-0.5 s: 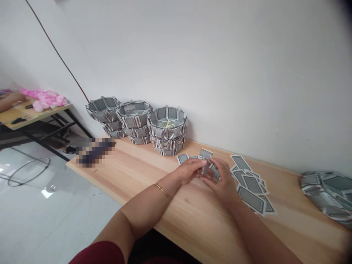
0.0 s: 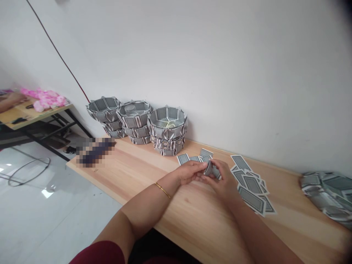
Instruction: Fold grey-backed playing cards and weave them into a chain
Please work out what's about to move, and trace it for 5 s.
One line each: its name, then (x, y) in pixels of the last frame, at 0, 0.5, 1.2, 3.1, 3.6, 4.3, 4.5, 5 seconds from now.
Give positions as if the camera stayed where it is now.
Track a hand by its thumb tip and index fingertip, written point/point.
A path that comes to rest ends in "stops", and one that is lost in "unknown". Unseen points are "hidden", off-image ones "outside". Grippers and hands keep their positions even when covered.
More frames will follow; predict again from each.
folded grey card chain: (212, 170) (212, 171) (213, 168) (212, 169) (210, 165) (203, 159) (200, 156) (198, 155)
left hand: (207, 164)/(212, 171) (208, 168)/(213, 171) (205, 164)/(209, 162) (214, 182)/(214, 159) (216, 178)/(212, 159) (210, 169)/(205, 153) (205, 163)/(198, 146) (206, 164)/(200, 146)
right hand: (204, 175)/(209, 160) (203, 176)/(209, 161) (206, 174)/(215, 157) (211, 174)/(210, 163) (216, 168)/(217, 160) (219, 164)/(217, 162) (213, 168)/(210, 166) (208, 171)/(206, 166)

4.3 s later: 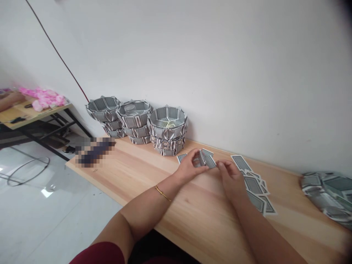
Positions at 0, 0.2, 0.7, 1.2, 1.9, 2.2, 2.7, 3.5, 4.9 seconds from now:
folded grey card chain: (203, 159) (200, 156) (198, 155) (209, 169) (210, 170) (210, 170) (212, 167) (225, 162) (213, 165)
grey-backed playing card: (194, 159) (194, 159) (194, 159) (194, 159) (194, 159) (194, 159) (199, 165) (194, 173) (194, 173)
left hand: (211, 170)/(205, 153) (206, 163)/(198, 146) (206, 165)/(200, 146) (214, 179)/(216, 159) (215, 181)/(218, 162) (216, 180)/(218, 160) (200, 171)/(201, 163) (207, 167)/(202, 156) (209, 171)/(206, 158)
right hand: (220, 165)/(217, 162) (213, 168)/(211, 166) (209, 171)/(207, 166) (214, 169)/(210, 163) (212, 171)/(209, 162) (212, 172)/(210, 163) (212, 170)/(214, 163) (230, 162)/(226, 158) (213, 170)/(216, 159)

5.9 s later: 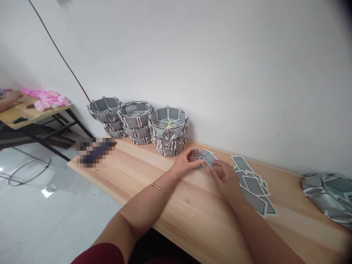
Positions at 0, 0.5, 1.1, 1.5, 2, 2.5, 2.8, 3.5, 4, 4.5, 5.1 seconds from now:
folded grey card chain: (198, 158) (197, 158) (197, 158) (198, 159) (199, 160) (201, 162) (202, 164) (201, 164) (204, 166) stops
left hand: (205, 162)/(201, 153) (206, 167)/(202, 153) (203, 161)/(198, 151) (203, 161)/(198, 155) (205, 162)/(200, 156) (205, 163)/(201, 155) (205, 163)/(200, 154) (209, 173)/(206, 155) (212, 177)/(211, 158) (211, 179)/(212, 160) (210, 177)/(210, 157)
right hand: (211, 169)/(212, 164) (207, 172)/(211, 164) (201, 179)/(200, 167) (201, 181)/(197, 170) (204, 175)/(202, 165) (209, 170)/(210, 164) (211, 169)/(211, 166) (207, 174)/(205, 165) (212, 171)/(209, 167) (210, 172)/(210, 164) (210, 171)/(211, 164)

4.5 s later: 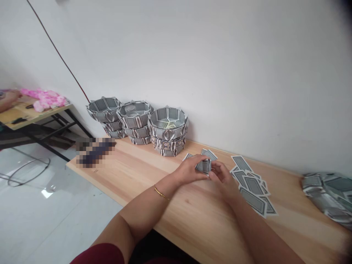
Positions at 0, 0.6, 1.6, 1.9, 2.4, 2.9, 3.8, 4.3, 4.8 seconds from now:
left hand: (211, 179)/(212, 160) (210, 177)/(209, 157) (211, 176)/(209, 156) (201, 157)/(199, 151) (209, 166)/(208, 168) (209, 168)/(207, 168) (206, 164)/(204, 166) (204, 162)/(202, 165) (205, 161)/(201, 165)
right hand: (210, 172)/(210, 164) (210, 171)/(211, 164) (214, 169)/(208, 167) (216, 166)/(213, 170) (210, 171)/(208, 172) (216, 168)/(215, 170) (216, 167)/(215, 169) (209, 170)/(210, 171) (212, 169)/(211, 169)

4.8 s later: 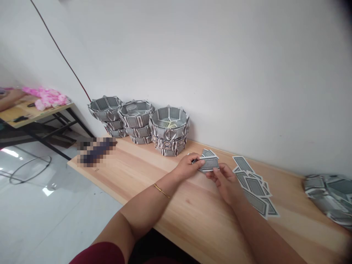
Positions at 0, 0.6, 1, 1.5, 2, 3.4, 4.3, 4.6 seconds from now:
folded grey card chain: (209, 164) (205, 171) (210, 166) (208, 171) (208, 164) (211, 168) (208, 168) (208, 175)
left hand: (206, 162)/(202, 166) (206, 163)/(205, 166) (207, 163)/(205, 165) (208, 167)/(206, 168) (205, 161)/(202, 164) (210, 169)/(208, 161) (204, 160)/(203, 164) (210, 168)/(205, 171)
right hand: (213, 169)/(212, 169) (210, 172)/(209, 175) (213, 169)/(212, 170) (215, 167)/(215, 169) (217, 167)/(216, 169) (215, 168)/(217, 161) (214, 169)/(213, 173) (211, 172)/(209, 174)

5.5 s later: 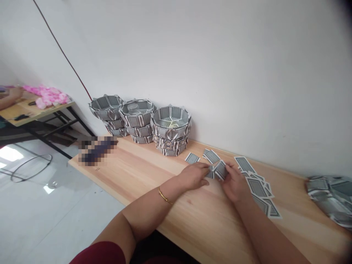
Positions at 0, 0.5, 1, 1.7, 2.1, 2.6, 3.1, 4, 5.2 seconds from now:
folded grey card chain: (221, 171) (230, 181) (217, 189) (215, 194) (217, 191) (217, 196) (219, 193) stops
grey-backed playing card: (209, 172) (206, 173) (200, 162) (202, 175) (205, 170) (202, 178) (205, 172) (205, 168) (205, 167)
left hand: (209, 185)/(212, 175) (205, 179)/(206, 172) (205, 163)/(204, 162) (213, 172)/(210, 172) (207, 162)/(203, 165) (211, 171)/(207, 174) (206, 163)/(203, 166) (205, 161)/(202, 163) (205, 161)/(202, 164)
right hand: (225, 165)/(223, 165) (230, 162)/(223, 169) (215, 167)/(211, 169) (209, 174)/(214, 184) (213, 170)/(214, 181) (208, 175)/(213, 184) (211, 171)/(215, 181) (211, 172)/(216, 180) (212, 171)/(212, 175)

